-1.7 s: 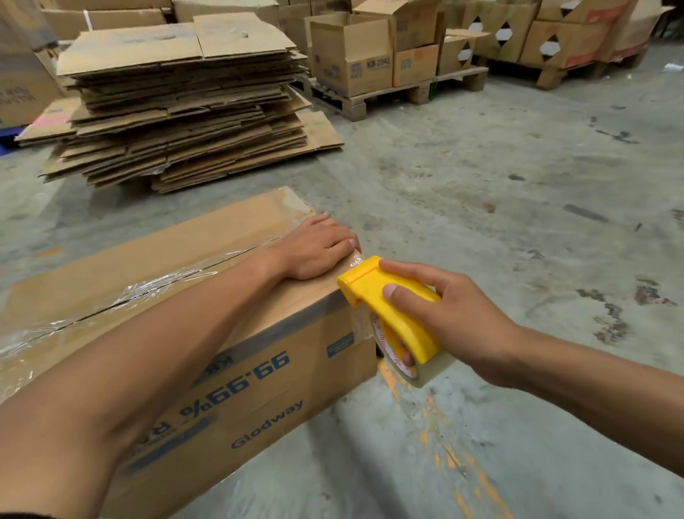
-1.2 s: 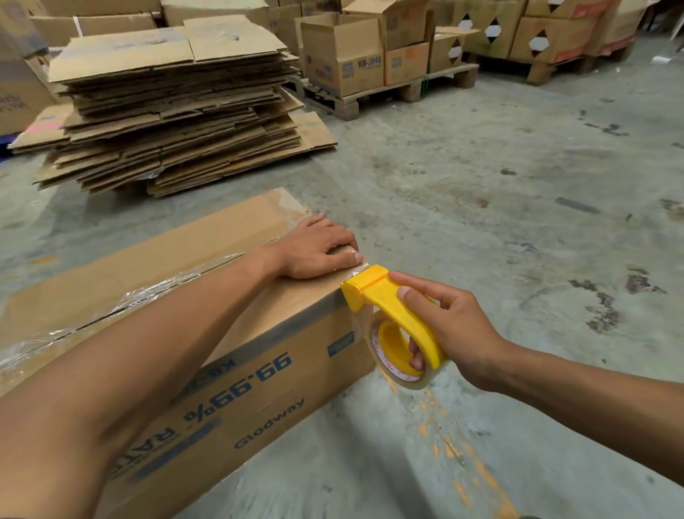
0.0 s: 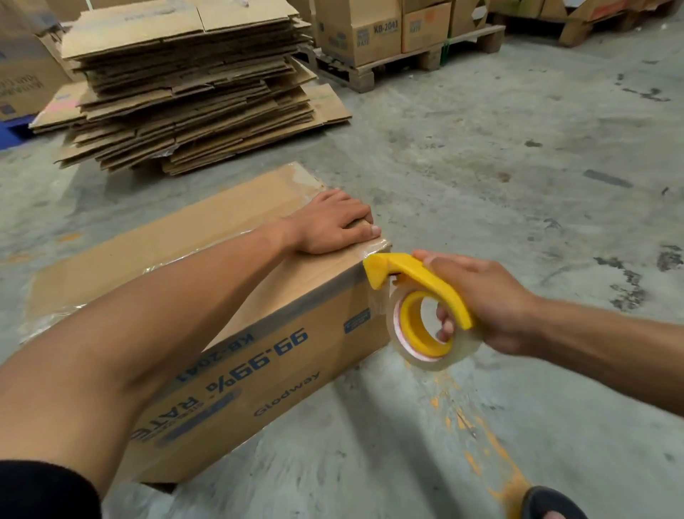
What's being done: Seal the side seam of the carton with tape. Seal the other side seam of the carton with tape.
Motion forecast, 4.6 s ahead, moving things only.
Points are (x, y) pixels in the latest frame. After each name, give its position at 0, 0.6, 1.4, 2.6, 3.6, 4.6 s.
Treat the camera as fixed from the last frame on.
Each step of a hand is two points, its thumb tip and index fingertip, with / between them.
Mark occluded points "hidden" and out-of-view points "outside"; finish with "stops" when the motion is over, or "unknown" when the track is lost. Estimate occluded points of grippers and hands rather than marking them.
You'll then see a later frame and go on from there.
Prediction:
brown Glodway cardboard carton: (219, 321) (224, 319) (237, 313) (407, 239) (421, 236) (421, 236)
yellow tape dispenser with clear tape: (422, 308) (442, 381) (328, 430) (371, 166) (455, 187) (394, 200)
left hand: (379, 227)/(363, 232) (390, 256)/(405, 235) (113, 366)/(122, 317) (376, 260)/(399, 223) (381, 202)/(387, 209) (298, 190)/(299, 198)
right hand: (422, 266)/(409, 270) (407, 343)/(407, 350) (289, 417)/(282, 424) (340, 115)/(311, 133) (438, 144)/(405, 152) (361, 164)/(347, 166)

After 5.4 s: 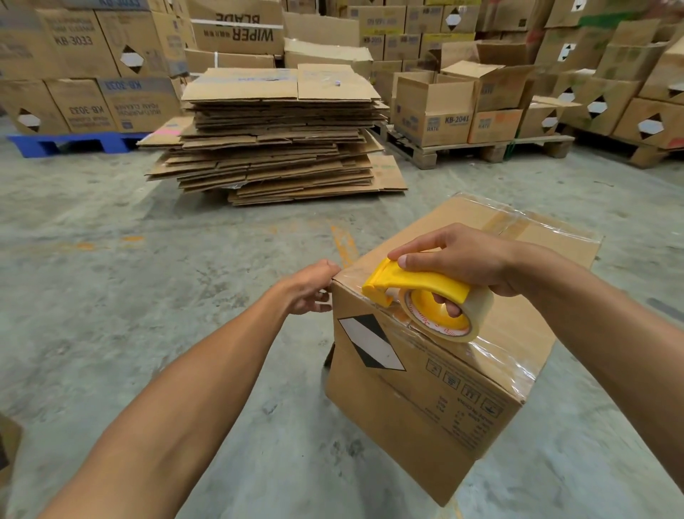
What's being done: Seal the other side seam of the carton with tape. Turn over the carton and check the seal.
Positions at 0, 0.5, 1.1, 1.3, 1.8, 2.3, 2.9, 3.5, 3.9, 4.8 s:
brown Glodway cardboard carton: (449, 337) (448, 341) (467, 341) (472, 346) (475, 339) (486, 348) (465, 332) (428, 321) (407, 314) (406, 299)
yellow tape dispenser with clear tape: (430, 296) (430, 302) (573, 382) (573, 385) (636, 417) outside outside outside (377, 507) hidden
left hand: (342, 276)/(343, 280) (359, 310)/(380, 269) (376, 319)/(389, 274) (417, 352)/(425, 278) (478, 388)/(495, 322) (488, 399)/(502, 335) (546, 441)/(568, 402) (342, 337)/(375, 325) (314, 349)/(329, 311) (323, 290)/(298, 269)
right hand: (397, 256)/(385, 254) (397, 259)/(387, 260) (544, 331)/(510, 320) (542, 333)/(511, 325) (614, 370)/(569, 352) (665, 430)/(634, 439) (547, 499)/(525, 486) outside/(378, 506) outside (456, 232)/(473, 219)

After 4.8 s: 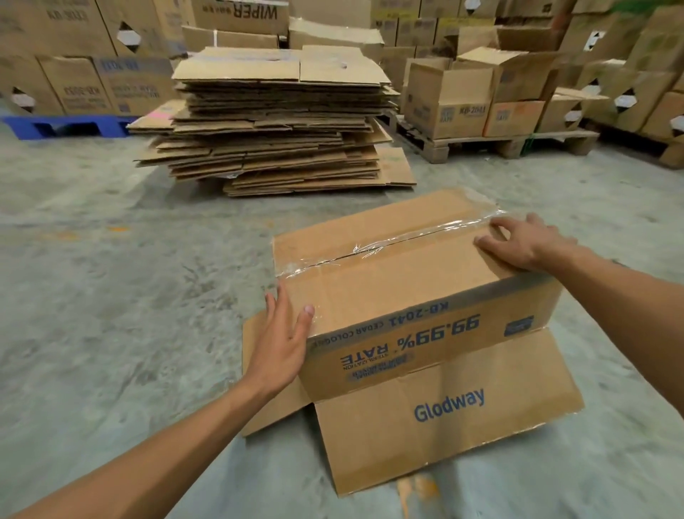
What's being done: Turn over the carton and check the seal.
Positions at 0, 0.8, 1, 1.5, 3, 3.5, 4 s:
brown Glodway cardboard carton: (411, 321) (326, 173) (320, 226) (323, 321) (308, 257) (305, 310) (301, 311)
left hand: (311, 304)/(284, 276) (151, 190)/(129, 165) (169, 260)/(136, 227) (198, 361)/(159, 325) (155, 260)/(122, 228) (194, 372)/(157, 328) (193, 395)/(176, 362)
right hand: (475, 237)/(494, 221) (461, 180)/(497, 161) (431, 270)/(478, 242) (436, 343)/(481, 301) (450, 250)/(450, 233) (419, 350)/(451, 293) (406, 385)/(424, 337)

